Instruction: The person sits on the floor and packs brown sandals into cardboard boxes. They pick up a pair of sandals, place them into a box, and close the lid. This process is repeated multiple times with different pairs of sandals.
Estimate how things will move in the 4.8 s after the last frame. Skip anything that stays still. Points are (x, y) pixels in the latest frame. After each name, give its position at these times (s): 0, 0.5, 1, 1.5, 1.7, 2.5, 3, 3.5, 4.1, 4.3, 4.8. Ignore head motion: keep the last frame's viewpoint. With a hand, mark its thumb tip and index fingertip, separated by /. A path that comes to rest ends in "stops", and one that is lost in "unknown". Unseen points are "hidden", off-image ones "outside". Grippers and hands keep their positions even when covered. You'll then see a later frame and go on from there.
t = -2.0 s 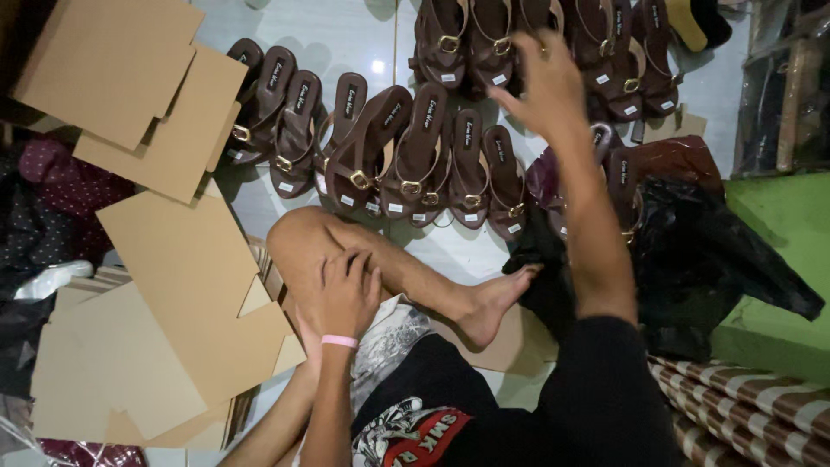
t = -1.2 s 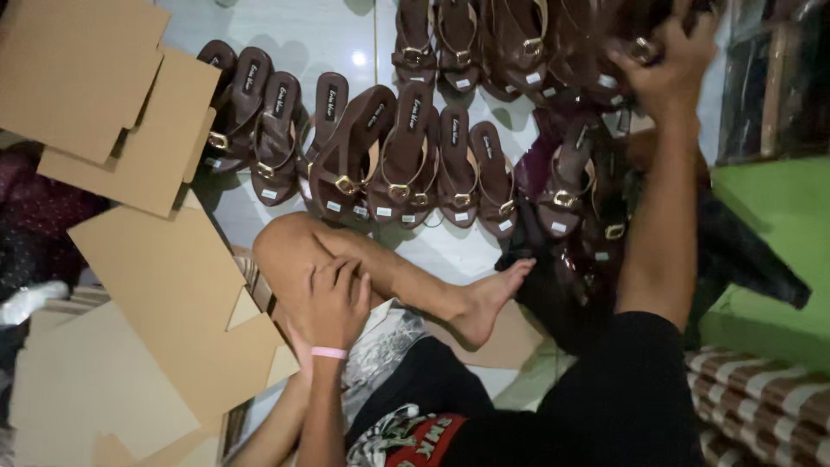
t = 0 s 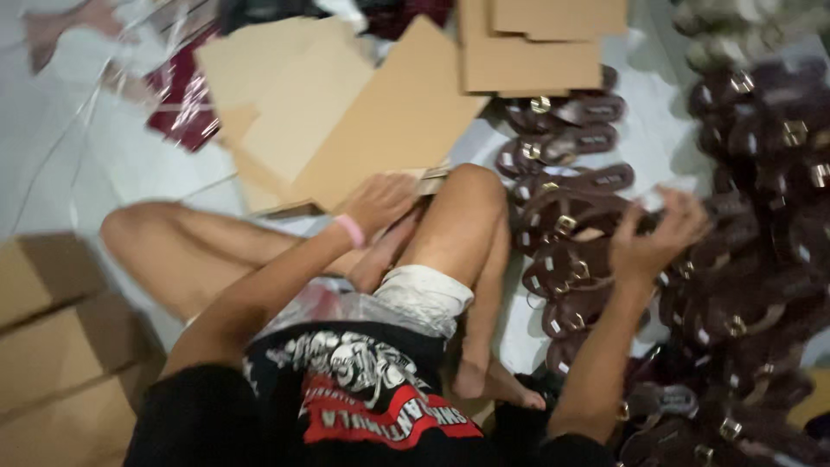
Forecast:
brown cardboard shoe box: (383, 123) (378, 136) (372, 138) (351, 148) (344, 141) (344, 146) (334, 111) (337, 133) stops
brown wedge sandal with gold buckle: (720, 208) (720, 208) (720, 208) (720, 208) (720, 208) (720, 208) (720, 208) (720, 208) (754, 222) (779, 206) (339, 202)
brown wedge sandal with gold buckle: (720, 243) (720, 243) (720, 243) (720, 243) (720, 243) (720, 243) (720, 243) (720, 243) (786, 234) outside (428, 172)
left hand: (392, 227)/(415, 198) (343, 247)/(331, 234) (330, 154)/(333, 110) (334, 148)/(336, 135) (323, 152)/(328, 143) (291, 144)/(271, 112) (348, 207)/(348, 131) (360, 229)/(373, 199) (212, 197)/(209, 186) (323, 223)/(321, 195) (393, 257)/(381, 189)
right hand: (639, 204)/(660, 192) (423, 210)/(430, 192) (391, 130)/(414, 104) (402, 158)/(395, 140) (400, 157)/(399, 139) (396, 143)/(419, 106) (409, 174)/(410, 135) (642, 265)/(681, 234) (717, 238)/(761, 229) (728, 249)/(791, 231) (433, 263)/(446, 217)

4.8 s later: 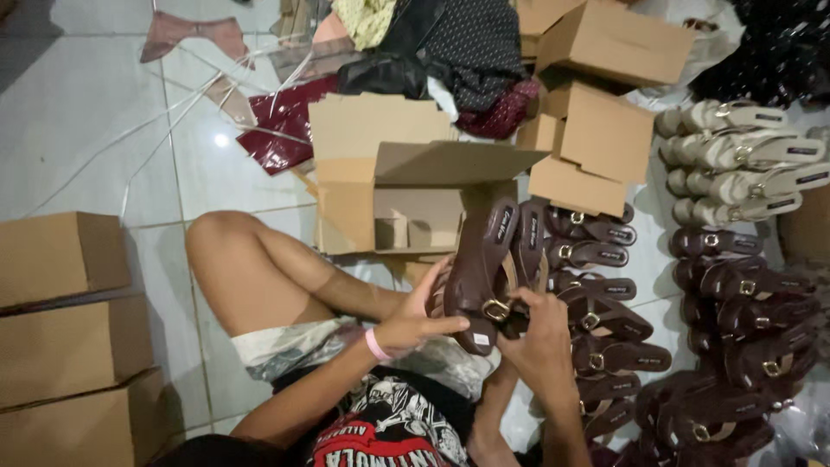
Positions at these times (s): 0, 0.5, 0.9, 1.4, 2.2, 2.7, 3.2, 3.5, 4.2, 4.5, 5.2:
brown cardboard shoe box: (431, 201) (431, 201) (431, 201) (431, 201) (431, 201) (431, 201) (431, 201) (456, 211) (451, 216) stops
brown wedge sandal with gold buckle: (482, 269) (472, 216) (444, 209) (442, 208) (451, 213) (451, 213) (451, 213) (451, 213) (451, 213) (451, 213) (449, 207)
brown wedge sandal with gold buckle: (527, 257) (550, 329) (517, 308) (485, 284) (453, 242) (437, 235) (426, 246) (433, 246) (427, 242) stops
left hand: (466, 318)/(457, 255) (422, 232)/(454, 202) (413, 215)/(432, 186) (407, 206)/(421, 179) (406, 248)/(432, 197) (396, 250)/(409, 199) (422, 211)/(413, 203) (418, 199)/(421, 197) (411, 227)/(418, 201) (407, 209)/(423, 197) (373, 225)/(374, 187)
right hand: (493, 331)/(519, 294) (547, 393)/(594, 336) (521, 370)/(544, 315) (509, 345)/(518, 292) (487, 278)/(483, 237) (464, 264)/(461, 220) (460, 276)/(454, 231) (460, 275)/(452, 231) (453, 269)/(447, 224) (448, 269)/(447, 228) (503, 253)/(516, 227)

